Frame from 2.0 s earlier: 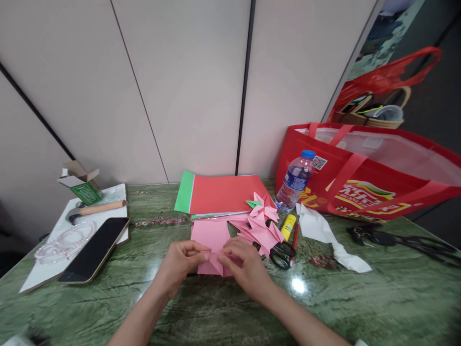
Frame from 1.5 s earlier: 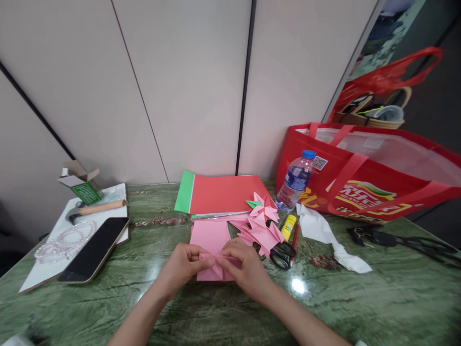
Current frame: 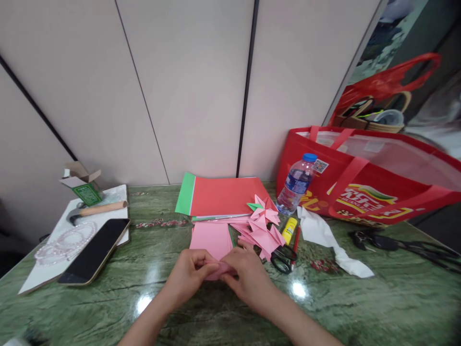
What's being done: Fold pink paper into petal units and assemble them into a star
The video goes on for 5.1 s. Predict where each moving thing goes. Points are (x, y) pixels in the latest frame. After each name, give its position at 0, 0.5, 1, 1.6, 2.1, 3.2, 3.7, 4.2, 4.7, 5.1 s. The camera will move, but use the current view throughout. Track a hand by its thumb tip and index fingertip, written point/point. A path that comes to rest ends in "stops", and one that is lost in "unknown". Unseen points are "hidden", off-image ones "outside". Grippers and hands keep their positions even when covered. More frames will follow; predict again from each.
creased pink paper sheet: (217, 268) (219, 260) (219, 252) (214, 266) (215, 275) (215, 277) (218, 284) stops
left hand: (221, 266)/(218, 273) (213, 253)/(208, 248) (214, 253)/(211, 248) (212, 250)/(205, 257) (215, 253)/(212, 263) (215, 254)/(212, 266) (219, 257)/(209, 272) (220, 263)/(208, 272) stops
right hand: (224, 273)/(223, 277) (222, 271)/(221, 263) (225, 260)/(215, 256) (221, 257)/(222, 231) (226, 253)/(218, 244) (219, 259)/(224, 256) (218, 265)/(223, 256) (218, 268)/(222, 258) stops

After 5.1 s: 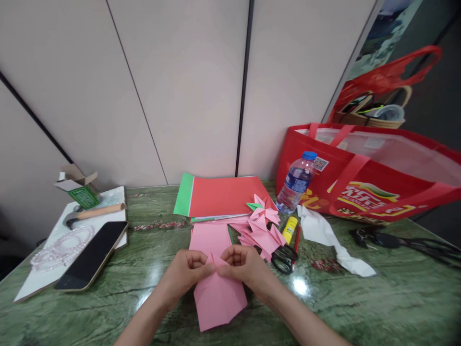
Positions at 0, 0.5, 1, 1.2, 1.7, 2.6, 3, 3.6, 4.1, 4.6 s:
creased pink paper sheet: (218, 291) (218, 291) (218, 291) (218, 291) (218, 292) (219, 295) (223, 301) (222, 298) (226, 297) (222, 295)
left hand: (220, 267)/(204, 276) (221, 267)/(205, 276) (220, 267)/(206, 276) (220, 266)/(207, 275) (219, 266)/(203, 277) (220, 266)/(205, 279) (228, 277)/(210, 289) (227, 272)/(204, 282) (224, 266)/(219, 275) (219, 260)/(215, 275)
right hand: (216, 272)/(221, 262) (216, 273)/(222, 262) (216, 274)/(221, 263) (216, 273)/(222, 263) (216, 275)/(221, 263) (218, 279)/(222, 266) (221, 270)/(221, 271) (219, 265)/(221, 269) (219, 265)/(223, 271) (224, 266)/(225, 272)

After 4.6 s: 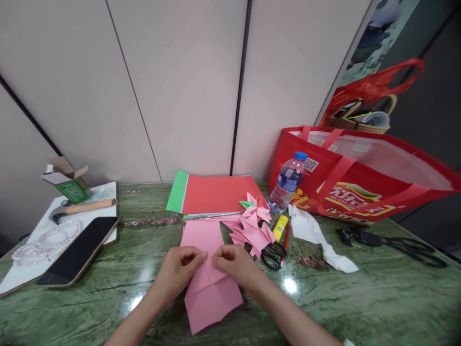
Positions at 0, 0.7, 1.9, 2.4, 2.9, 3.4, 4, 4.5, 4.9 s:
creased pink paper sheet: (210, 290) (200, 279) (208, 249) (207, 239) (209, 234) (212, 235) stops
left hand: (209, 256)/(205, 271) (195, 241)/(191, 257) (202, 253)/(200, 243) (202, 257)/(201, 245) (201, 252)/(202, 245) (204, 254)/(207, 246) (206, 255)/(209, 242) stops
right hand: (214, 262)/(214, 268) (219, 259)/(222, 263) (222, 250)/(217, 251) (223, 252)/(213, 253) (216, 252)/(214, 250) (214, 249)/(217, 255) (216, 247)/(223, 250) (215, 246)/(224, 250) (213, 250)/(221, 251)

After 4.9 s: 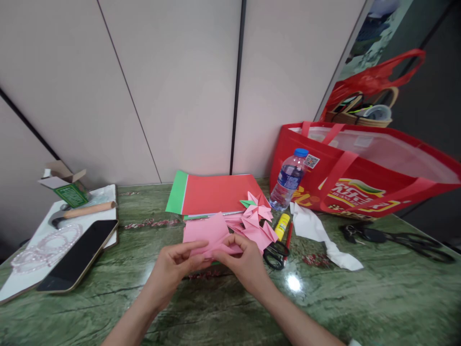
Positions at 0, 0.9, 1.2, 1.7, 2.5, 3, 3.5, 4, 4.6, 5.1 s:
left hand: (206, 257)/(208, 243) (207, 254)/(209, 245) (207, 254)/(209, 246) (207, 255)/(209, 248) (209, 255)/(209, 248) (210, 256)/(211, 249) (210, 256)/(210, 248) (212, 259)/(212, 251) (212, 260)/(213, 254) (203, 253)/(202, 246)
right hand: (213, 252)/(222, 253) (217, 248)/(226, 250) (218, 247)/(221, 252) (219, 248)/(227, 246) (220, 247)/(227, 249) (219, 247)/(219, 250) (214, 252)/(214, 251) (215, 252)/(219, 246) (217, 257)/(227, 234) (222, 249)/(227, 232)

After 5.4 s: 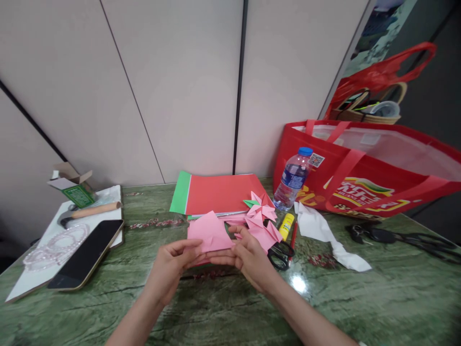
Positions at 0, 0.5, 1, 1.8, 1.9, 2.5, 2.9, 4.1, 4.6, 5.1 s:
creased pink paper sheet: (210, 235) (216, 240) (219, 241) (217, 242) (216, 242) (212, 243) (221, 267) (216, 271) (209, 271) (205, 275)
left hand: (204, 249)/(202, 242) (215, 257)/(215, 247) (212, 258)/(217, 236) (217, 257)/(218, 248) (216, 257)/(217, 247) (212, 254)/(204, 227) (219, 277)/(217, 239) (215, 255)/(198, 268) (212, 252)/(198, 269) (209, 246)/(192, 267)
right hand: (230, 248)/(231, 232) (219, 250)/(227, 231) (223, 245)/(229, 231) (224, 242)/(225, 233) (221, 251)/(225, 231) (224, 248)/(228, 224) (224, 248)/(223, 231) (224, 251)/(219, 252) (215, 259)/(214, 255) (208, 273)/(205, 245)

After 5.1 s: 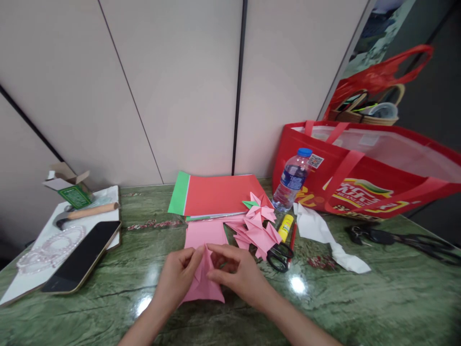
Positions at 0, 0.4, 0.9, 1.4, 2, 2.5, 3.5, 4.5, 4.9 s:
creased pink paper sheet: (203, 278) (203, 282) (201, 289) (206, 288) (213, 290) (210, 279) (207, 283) (206, 286) (211, 286)
left hand: (208, 249)/(191, 270) (206, 251)/(190, 272) (208, 253)/(195, 274) (212, 259)/(196, 276) (219, 272)/(203, 283) (213, 256)/(196, 273) (214, 256)/(209, 276) (215, 261)/(208, 276) (219, 265)/(211, 280)
right hand: (207, 276)/(204, 247) (202, 286)/(201, 246) (203, 286)/(203, 244) (212, 261)/(205, 257) (216, 253)/(217, 260) (214, 264)/(220, 252) (210, 271)/(213, 258) (208, 281)/(211, 261) (215, 257)/(217, 254)

